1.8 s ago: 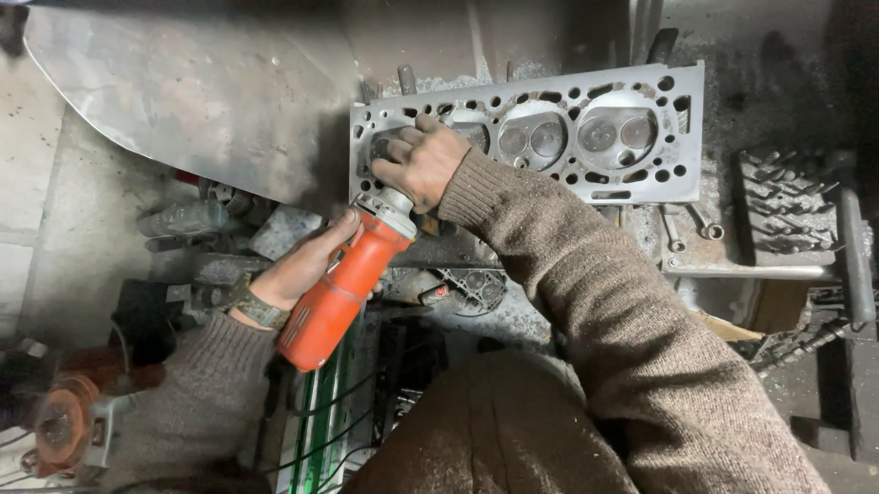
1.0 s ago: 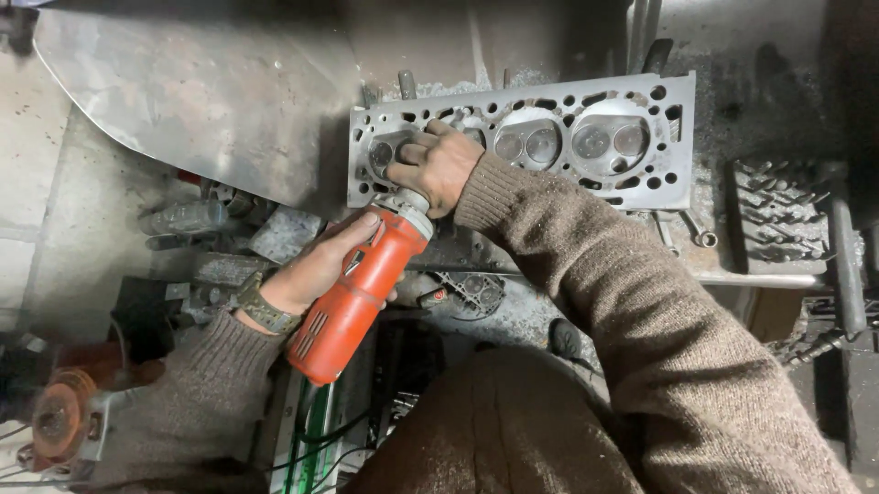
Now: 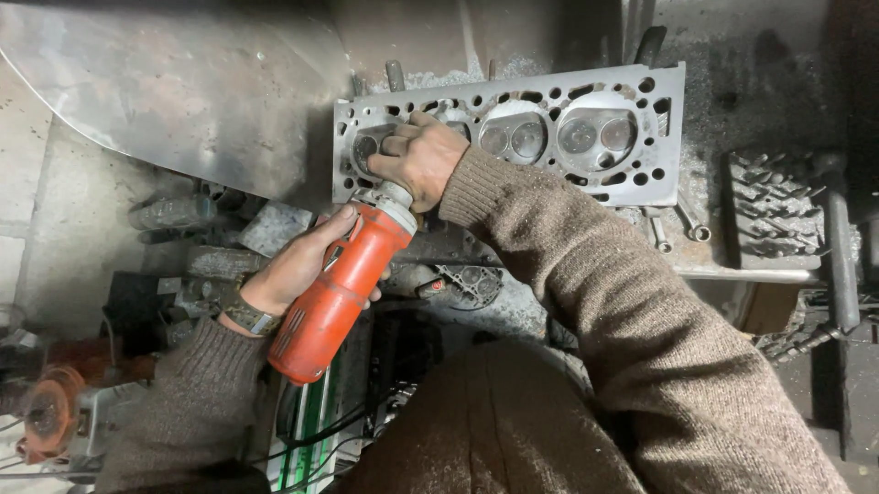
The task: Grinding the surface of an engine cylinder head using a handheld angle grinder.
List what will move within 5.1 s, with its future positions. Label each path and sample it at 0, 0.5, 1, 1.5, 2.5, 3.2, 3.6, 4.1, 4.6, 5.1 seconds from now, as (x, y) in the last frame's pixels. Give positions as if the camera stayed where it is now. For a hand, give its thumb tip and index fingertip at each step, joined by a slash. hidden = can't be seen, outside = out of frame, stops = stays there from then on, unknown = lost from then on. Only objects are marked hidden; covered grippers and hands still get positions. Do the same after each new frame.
left hand: (355, 206)/(384, 244) (355, 216)/(381, 237) (347, 210)/(364, 244) (345, 211)/(372, 240) (349, 211)/(373, 244) (348, 210)/(372, 241) (345, 206)/(374, 244) (342, 208)/(368, 247) (344, 212)/(359, 248) (345, 211)/(370, 241)

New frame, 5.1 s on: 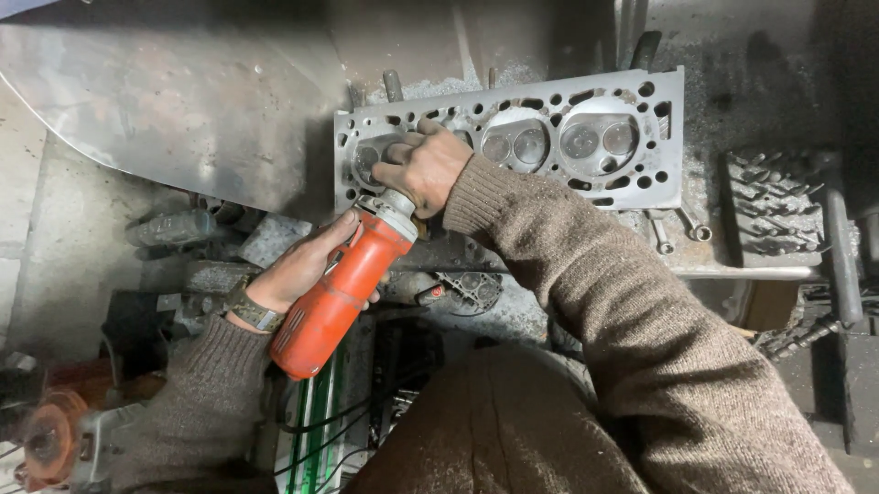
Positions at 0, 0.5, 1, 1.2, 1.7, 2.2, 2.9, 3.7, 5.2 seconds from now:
left hand: (348, 217)/(373, 246) (349, 217)/(368, 254) (349, 217)/(360, 253) (350, 219)/(375, 243) (348, 215)/(376, 251) (348, 217)/(372, 253) (345, 212)/(369, 253) (345, 215)/(358, 258) (348, 210)/(367, 245)

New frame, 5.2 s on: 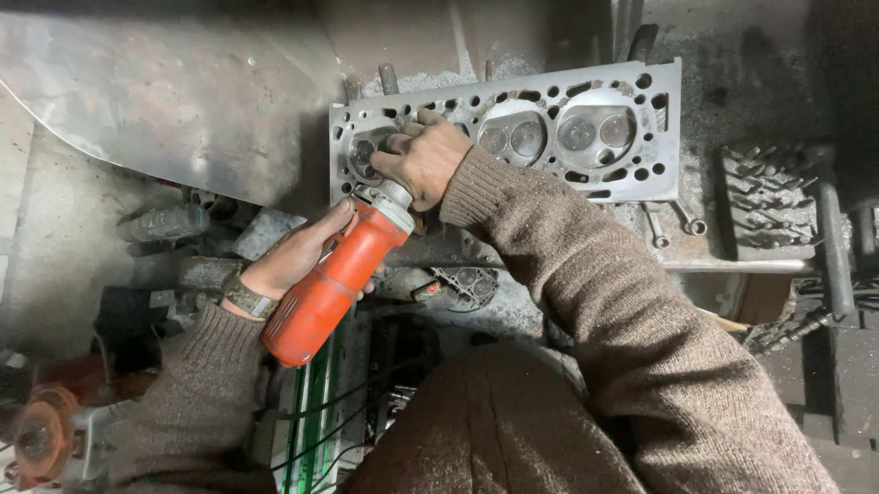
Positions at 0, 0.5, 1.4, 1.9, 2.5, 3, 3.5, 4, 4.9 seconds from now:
left hand: (343, 206)/(362, 241) (338, 208)/(355, 246) (338, 204)/(362, 247) (346, 215)/(371, 228) (338, 206)/(364, 244) (339, 205)/(369, 242) (351, 216)/(380, 233) (339, 211)/(369, 243) (339, 211)/(364, 257)
right hand: (390, 176)/(388, 163) (390, 182)/(389, 168) (383, 182)/(386, 169) (387, 185)/(387, 169) (389, 189)/(383, 169) (387, 180)/(385, 167) (388, 183)/(388, 168) (386, 191)/(392, 175) (384, 195)/(388, 172)

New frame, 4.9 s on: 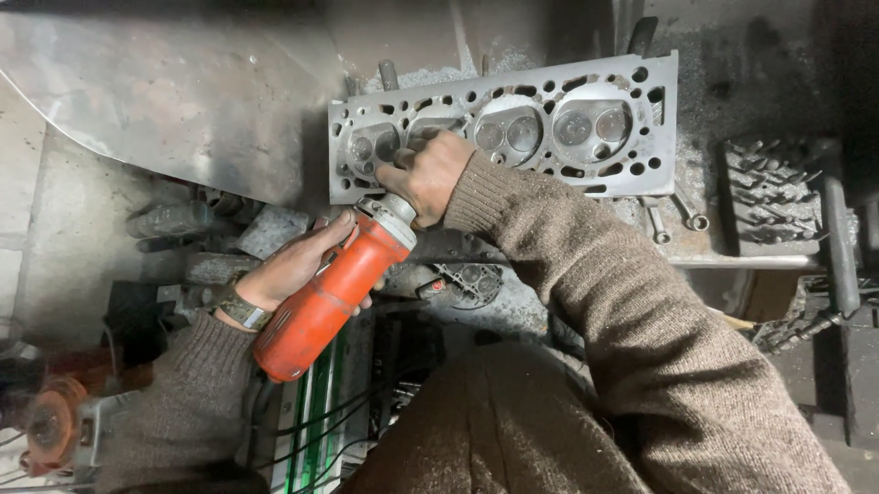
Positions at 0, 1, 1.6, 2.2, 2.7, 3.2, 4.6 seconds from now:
left hand: (344, 216)/(368, 261) (342, 218)/(366, 260) (343, 217)/(363, 252) (345, 215)/(367, 251) (349, 218)/(374, 228) (344, 213)/(357, 252) (345, 216)/(368, 251)

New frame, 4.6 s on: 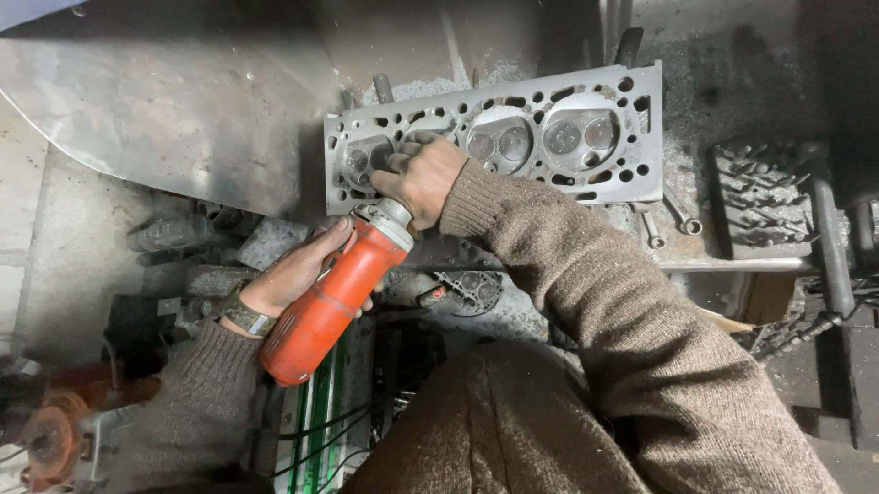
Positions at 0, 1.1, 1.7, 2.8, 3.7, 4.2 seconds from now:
orange handheld grinder: (338, 291) (335, 283) (337, 283) (336, 279) (337, 277) (334, 268)
left hand: (343, 223)/(367, 257) (355, 223)/(380, 231) (356, 221)/(378, 242) (354, 215)/(375, 245) (358, 213)/(378, 244) (355, 209)/(376, 235)
right hand: (393, 203)/(386, 183) (400, 190)/(397, 174) (401, 189)/(400, 176) (401, 189)/(403, 174) (397, 186)/(400, 171) (395, 173)/(400, 166)

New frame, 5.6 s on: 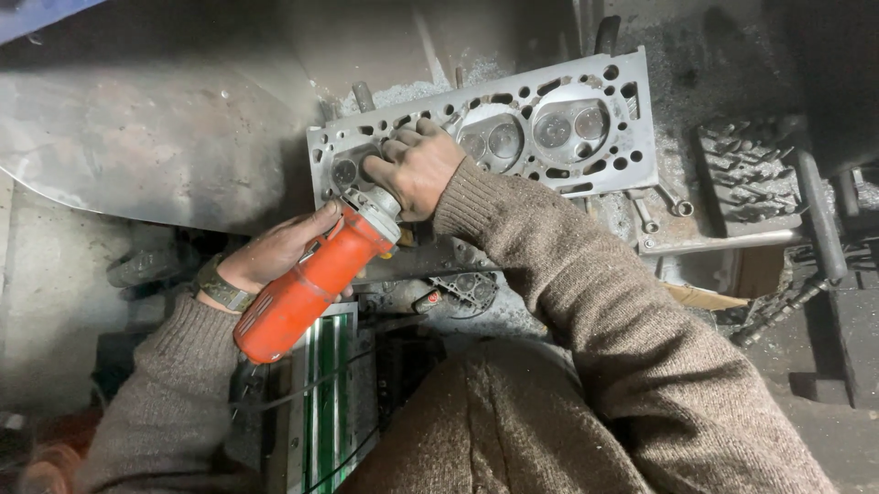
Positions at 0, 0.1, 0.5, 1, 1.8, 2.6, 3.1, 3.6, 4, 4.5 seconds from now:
orange handheld grinder: (320, 276) (320, 276) (323, 276) (319, 273) (319, 273) (324, 271) (319, 269) (324, 279) (322, 269) (324, 257)
left hand: (332, 214)/(360, 237) (335, 215)/(364, 236) (342, 211)/(364, 238) (331, 203)/(345, 244) (335, 206)/(361, 234) (341, 205)/(365, 236) (341, 201)/(367, 232) (341, 217)/(373, 231) (340, 205)/(368, 225) (349, 187)/(352, 232)
right hand: (381, 181)/(384, 169) (381, 183)/(384, 169) (382, 181)/(382, 169) (383, 180)/(384, 167) (381, 176)/(383, 166) (386, 182)/(384, 163) (386, 179)/(384, 162) (382, 178)/(385, 171) (384, 178)/(386, 161) (392, 171)/(387, 151)

